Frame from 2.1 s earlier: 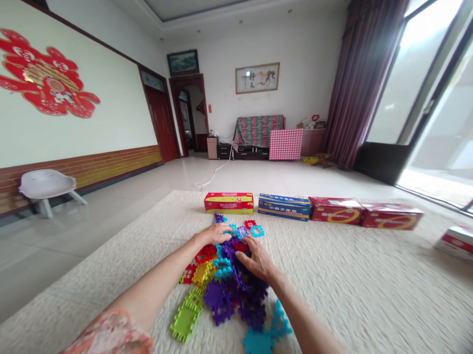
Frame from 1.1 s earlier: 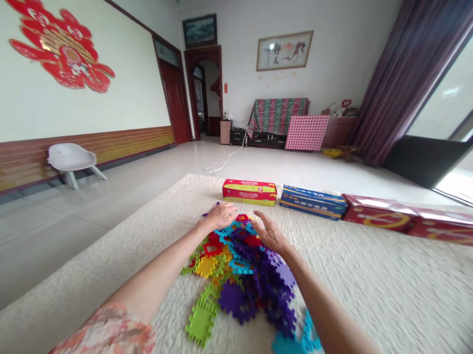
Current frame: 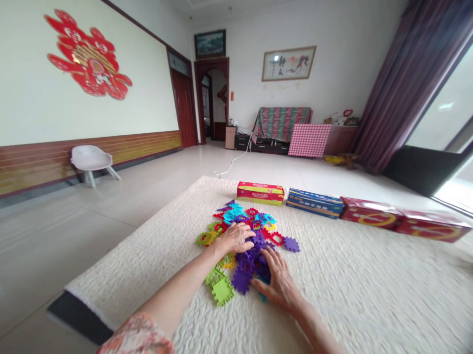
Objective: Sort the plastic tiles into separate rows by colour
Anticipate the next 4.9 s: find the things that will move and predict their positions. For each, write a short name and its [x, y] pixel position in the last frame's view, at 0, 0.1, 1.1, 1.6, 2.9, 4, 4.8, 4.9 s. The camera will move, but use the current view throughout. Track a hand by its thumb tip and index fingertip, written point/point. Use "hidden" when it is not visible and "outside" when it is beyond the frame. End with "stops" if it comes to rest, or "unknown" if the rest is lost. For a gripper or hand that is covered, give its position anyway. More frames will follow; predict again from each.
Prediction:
pile of colourful plastic tiles: [242, 246] [238, 243] [221, 232] [219, 234] [202, 235] [204, 224] [218, 226] [221, 226]
left hand: [253, 244]/[256, 237] [247, 241]/[250, 235] [265, 215]/[265, 207] [246, 224]/[250, 220] [217, 291]/[225, 259] [180, 222]/[180, 218] [198, 236]/[197, 231] [204, 239]/[202, 234]
right hand: [256, 278]/[261, 250] [250, 275]/[255, 248] [275, 232]/[284, 226] [250, 234]/[251, 221] [221, 309]/[222, 262] [184, 267]/[196, 235] [210, 272]/[205, 257] [217, 276]/[212, 261]

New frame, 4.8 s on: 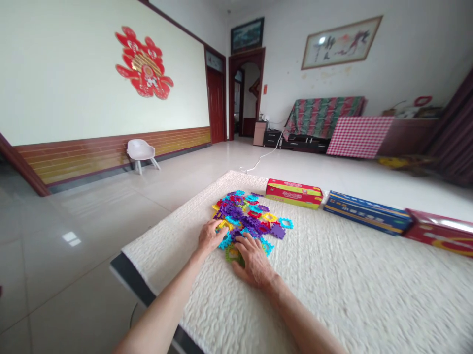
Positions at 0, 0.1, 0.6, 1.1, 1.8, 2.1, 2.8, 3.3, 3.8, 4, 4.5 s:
pile of colourful plastic tiles: [245, 220] [249, 220] [263, 227] [275, 225] [253, 215] [254, 218] [249, 221] [265, 229] [305, 246] [319, 251] [388, 278]
left hand: [226, 227]/[224, 222] [231, 230]/[229, 225] [278, 246]/[272, 244] [351, 257]/[341, 255] [315, 224]/[316, 220] [256, 198]/[258, 195] [244, 197]/[245, 197] [264, 208]/[267, 206] [303, 223]/[303, 219] [321, 226]/[319, 223] [393, 240]/[394, 239]
right hand: [236, 264]/[232, 248] [243, 269]/[238, 253] [297, 291]/[289, 271] [383, 303]/[372, 288] [399, 304]/[395, 288] [296, 236]/[291, 228] [241, 203]/[244, 197] [265, 221]/[265, 209] [316, 238]/[307, 222] [337, 243]/[325, 222] [415, 261]/[407, 236]

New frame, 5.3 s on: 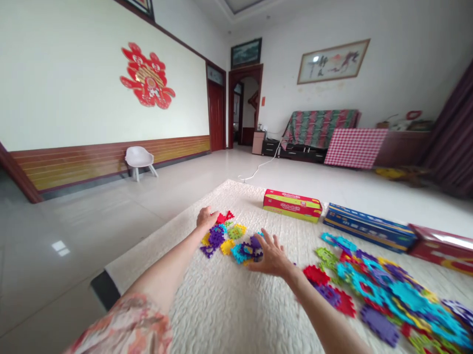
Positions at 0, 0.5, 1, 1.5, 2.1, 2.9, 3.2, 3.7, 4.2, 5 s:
pile of colourful plastic tiles: [362, 280] [365, 282] [367, 296] [365, 292] [371, 298] [387, 300] [388, 301] [387, 300] [391, 306] [389, 307]
left hand: [217, 211]/[211, 208] [236, 224]/[233, 219] [256, 225]/[254, 220] [292, 230]/[289, 227] [370, 255]/[371, 253] [224, 237]/[217, 233] [252, 242]/[246, 236] [278, 242]/[276, 239] [286, 234]/[288, 239] [400, 255]/[392, 249]
right hand: [248, 269]/[254, 236] [248, 260]/[252, 235] [269, 250]/[275, 234] [299, 249]/[300, 239] [433, 302]/[409, 268] [279, 290]/[285, 253] [276, 291]/[282, 250] [291, 293]/[287, 251] [310, 288]/[307, 256] [390, 283]/[394, 263]

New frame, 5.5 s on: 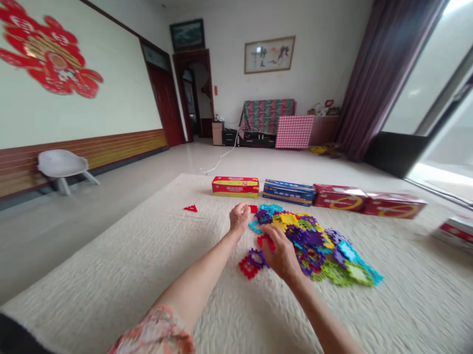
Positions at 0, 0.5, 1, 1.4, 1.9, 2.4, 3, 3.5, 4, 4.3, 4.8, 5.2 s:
pile of colourful plastic tiles: [307, 246] [307, 246] [307, 246] [304, 244] [296, 246] [298, 248] [296, 248] [298, 248] [297, 246] [305, 247] [310, 246] [306, 247]
red triangular tile: [191, 208] [195, 210] [246, 220] hidden hidden hidden hidden hidden hidden hidden hidden hidden
left hand: [248, 207]/[250, 203] [198, 210]/[195, 209] [250, 223]/[250, 217] [262, 226]/[259, 217] [266, 228]/[260, 217] [262, 227]/[260, 218] [254, 227]/[260, 220] [257, 222]/[261, 216] [256, 219]/[259, 210] [268, 208]/[269, 199] [277, 214]/[274, 205] [258, 212]/[257, 209]
right hand: [267, 241]/[260, 229] [237, 267]/[230, 255] [257, 252]/[246, 249] [281, 236]/[272, 230] [315, 209]/[309, 207] [357, 239]/[349, 239] [350, 242]/[342, 240] [351, 241]/[342, 240] [351, 238]/[341, 238] [351, 238]/[340, 237] [353, 236]/[339, 235] [355, 235]/[342, 233]

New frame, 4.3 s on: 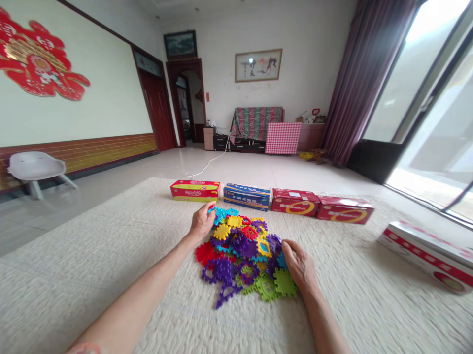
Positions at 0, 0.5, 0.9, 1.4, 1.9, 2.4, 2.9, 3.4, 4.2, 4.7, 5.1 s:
pile of colourful plastic tiles: [244, 254] [254, 258] [252, 258] [245, 254] [246, 252] [252, 252] [247, 252] [258, 254] [251, 270] [240, 273] [240, 273]
solid yellow square tile: [222, 231] [222, 231] [222, 231] [222, 231] [222, 231] [222, 231] [208, 237] [221, 243] [223, 250] [218, 250] [213, 238]
yellow square frame tile: [264, 247] [264, 247] [264, 247] [264, 247] [264, 247] [264, 247] [264, 247] [264, 247] [264, 247] [269, 247] [278, 236]
left hand: [213, 212]/[216, 203] [217, 218]/[218, 209] [203, 216]/[206, 213] [218, 208]/[219, 210] [231, 205]/[230, 206] [243, 212]/[240, 220] [215, 215]/[217, 216] [226, 222]/[226, 223] [222, 235]/[225, 232] [221, 252]/[225, 235] [218, 248]/[222, 226]
right hand: [284, 243]/[280, 243] [285, 241]/[279, 240] [288, 240]/[282, 239] [295, 239]/[290, 237] [291, 240]/[286, 239] [288, 241]/[283, 240] [284, 243]/[281, 240] [285, 250]/[282, 242] [283, 251]/[279, 244] [273, 259]/[268, 245] [277, 242]/[274, 240]

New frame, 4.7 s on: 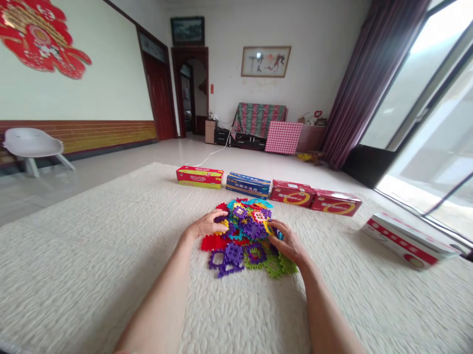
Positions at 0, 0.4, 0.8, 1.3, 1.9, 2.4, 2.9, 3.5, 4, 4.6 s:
solid yellow square tile: [223, 225] [219, 215] [255, 219] [265, 216] [313, 232] stops
yellow square frame tile: [268, 227] [277, 218] [263, 215] [271, 215] [313, 234] hidden hidden hidden hidden hidden
small yellow toothed tile: hidden hidden hidden hidden hidden [239, 208] [238, 209] [239, 211] [242, 211] [250, 216]
left hand: [225, 228]/[228, 215] [222, 225]/[226, 207] [259, 226]/[258, 205] [261, 224]/[260, 206] [235, 212]/[240, 207] [240, 215]/[243, 211] [231, 216]/[237, 212] [239, 216]/[242, 213] [235, 210]/[241, 209] [240, 211]/[246, 210]
right hand: [271, 237]/[267, 226] [276, 221]/[273, 221] [266, 215]/[263, 212] [269, 217]/[272, 210] [309, 226]/[321, 223] [257, 228]/[255, 226] [255, 227]/[252, 224] [250, 229]/[248, 222] [252, 226]/[249, 223] [258, 219]/[260, 212]

